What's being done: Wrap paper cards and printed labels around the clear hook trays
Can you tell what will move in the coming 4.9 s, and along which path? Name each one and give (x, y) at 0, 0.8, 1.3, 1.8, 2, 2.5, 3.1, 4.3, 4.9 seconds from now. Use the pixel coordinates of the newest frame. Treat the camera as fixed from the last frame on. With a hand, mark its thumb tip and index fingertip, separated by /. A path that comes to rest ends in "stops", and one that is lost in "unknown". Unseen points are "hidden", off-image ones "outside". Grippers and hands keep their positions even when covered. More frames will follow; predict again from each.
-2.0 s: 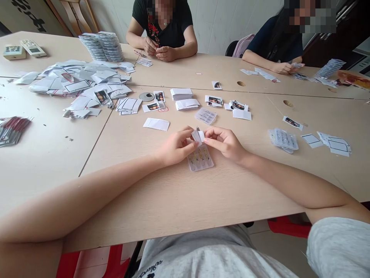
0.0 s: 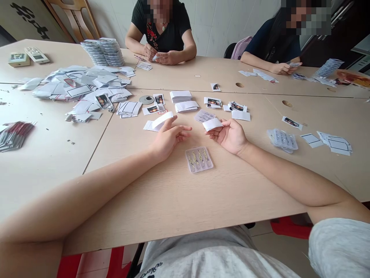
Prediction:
clear hook tray: (199, 159) (201, 161) (204, 161) (204, 161) (202, 160) (200, 157) (196, 145) (200, 145) (202, 143)
black printed label: (213, 124) (195, 138) (203, 157) (205, 155) (214, 137) (220, 126) (202, 140) (200, 137) (201, 135)
left hand: (186, 127)/(181, 118) (197, 154)/(206, 145) (203, 171)/(200, 171) (205, 175)/(193, 172) (206, 166)/(192, 161) (201, 164)/(194, 149) (210, 152)/(192, 143) (197, 138)/(189, 142) (196, 136)/(191, 137)
right hand: (221, 124)/(217, 123) (207, 156)/(195, 143) (204, 154)/(200, 148) (207, 149)/(208, 151) (217, 137)/(218, 140) (217, 131)/(216, 131) (203, 140)/(206, 143) (207, 137)/(207, 140) (209, 134)/(208, 139)

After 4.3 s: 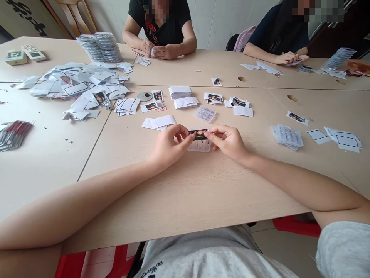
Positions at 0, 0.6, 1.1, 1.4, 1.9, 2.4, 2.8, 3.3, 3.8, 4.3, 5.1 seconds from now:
right hand: (206, 135)/(206, 137) (209, 131)/(208, 136) (208, 132)/(213, 138) (207, 132)/(216, 140) (208, 132)/(218, 140) (208, 132)/(218, 140) (208, 132)/(217, 140) (207, 132)/(218, 140) (207, 132)/(217, 140) (208, 132)/(216, 140) (207, 133)/(226, 141)

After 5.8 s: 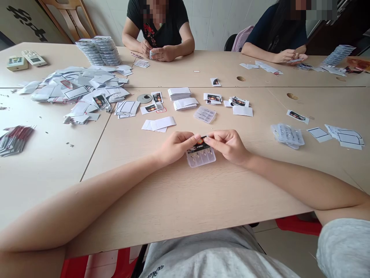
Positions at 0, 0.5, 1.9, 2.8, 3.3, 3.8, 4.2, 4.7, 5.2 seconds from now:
clear hook tray: (201, 153) (205, 143) (205, 116) (188, 62) (188, 62) (188, 62) hidden hidden hidden
black printed label: (199, 145) (203, 135) (201, 110) (185, 60) (185, 60) (185, 60) hidden hidden hidden
clear hook tray: (205, 115) (205, 115) hidden (202, 131) (204, 136) stops
black printed label: hidden hidden (238, 102) (238, 102) (237, 103) (237, 105) (241, 106) (244, 96) (257, 71)
white backing paper: hidden hidden hidden hidden (237, 103) (238, 106) (241, 107) (244, 98) (256, 73)
printed label on white backing: hidden hidden hidden hidden hidden hidden (239, 111) (242, 111) (252, 112)
left hand: (203, 136)/(197, 150) (203, 142)/(201, 144) (194, 129)/(198, 129) (192, 141)/(193, 133) (197, 159)/(204, 160) (197, 158)/(204, 159) (197, 157)/(204, 158) (197, 158)/(204, 158) (198, 156)/(208, 144)
right hand: (206, 141)/(227, 147) (211, 132)/(227, 141) (207, 107)/(209, 114) (209, 123)/(198, 121) (240, 115)/(238, 97) (238, 113)/(241, 101) (242, 114)/(244, 103) (244, 100)/(247, 99) (252, 77)/(254, 74)

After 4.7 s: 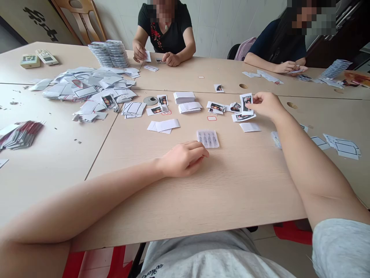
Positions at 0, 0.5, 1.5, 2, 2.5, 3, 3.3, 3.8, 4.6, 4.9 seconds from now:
clear hook tray: (208, 139) (208, 138) (207, 163) stops
black printed label: (247, 103) (260, 80) (199, 135) (197, 137) (195, 143) (196, 144) (196, 144) (199, 144) (204, 148) (205, 148)
white backing paper: (247, 104) (259, 82) (200, 137) (197, 140) (194, 146) (194, 147) (195, 146) (200, 133) (206, 132) (207, 131)
printed label on white backing: (244, 117) (254, 118) (250, 126) stops
left hand: (201, 159)/(207, 160) (201, 158)/(211, 147) (192, 133)/(190, 130) (190, 131)/(191, 129) (194, 137)/(197, 136) (194, 138)/(197, 139) (194, 138)/(197, 140) (196, 141)/(199, 144) (198, 152)/(208, 150) (198, 152)/(208, 151)
right hand: (247, 107)/(249, 105) (255, 85)/(257, 82) (199, 138)/(198, 136) (199, 140)/(197, 141) (201, 136)/(201, 144) (202, 135)/(203, 143) (203, 135)/(203, 142) (207, 129)/(207, 137) (212, 122)/(215, 126) (213, 121)/(216, 125)

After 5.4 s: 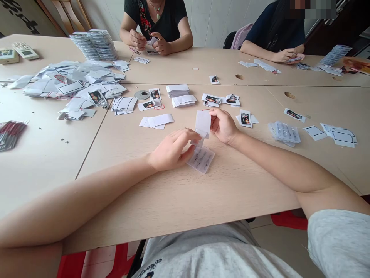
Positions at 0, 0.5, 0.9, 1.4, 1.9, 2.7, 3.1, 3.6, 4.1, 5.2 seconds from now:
black printed label: (198, 143) (199, 140) (199, 137) (199, 136) (201, 137) (202, 137) (192, 132) (188, 124) (183, 122) (178, 120)
white backing paper: (203, 124) (204, 123) (204, 122) (203, 121) (204, 122) (205, 122) (197, 120) stops
left hand: (191, 146)/(200, 143) (192, 145)/(200, 142) (192, 146)/(199, 144) (192, 146)/(199, 145) (194, 149)/(200, 149) (194, 149)/(201, 149) (188, 139)/(192, 135) (186, 127)/(178, 121) (181, 123)/(174, 117) (179, 120)/(176, 119)
right hand: (210, 112)/(212, 116) (211, 112)/(212, 117) (212, 111)/(214, 115) (212, 111)/(215, 116) (211, 111)/(209, 115) (212, 112)/(210, 115) (211, 104)/(204, 116) (195, 130)/(196, 135) (197, 128)/(200, 133) (199, 126)/(202, 131)

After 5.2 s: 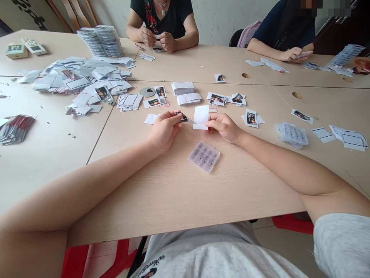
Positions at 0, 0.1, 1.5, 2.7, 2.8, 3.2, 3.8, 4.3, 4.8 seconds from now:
clear hook tray: (205, 157) (205, 157) (205, 157) (204, 147) (204, 146) (206, 147) (210, 143) stops
black printed label: (183, 117) (183, 117) (198, 122) (211, 139) stops
left hand: (184, 117)/(182, 116) (184, 117)/(181, 116) (195, 127)/(194, 121) (210, 161)/(200, 137) (211, 162)/(200, 134) (212, 138)/(195, 143) (196, 140)/(198, 139) (203, 137)/(198, 138) (205, 134)/(198, 139)
right hand: (204, 124)/(207, 129) (204, 124)/(207, 129) (206, 124)/(206, 126) (212, 141)/(214, 144) (213, 141)/(214, 144) (212, 140)/(216, 145) (217, 138)/(220, 144) (216, 138)/(220, 144) (217, 137)/(222, 146)

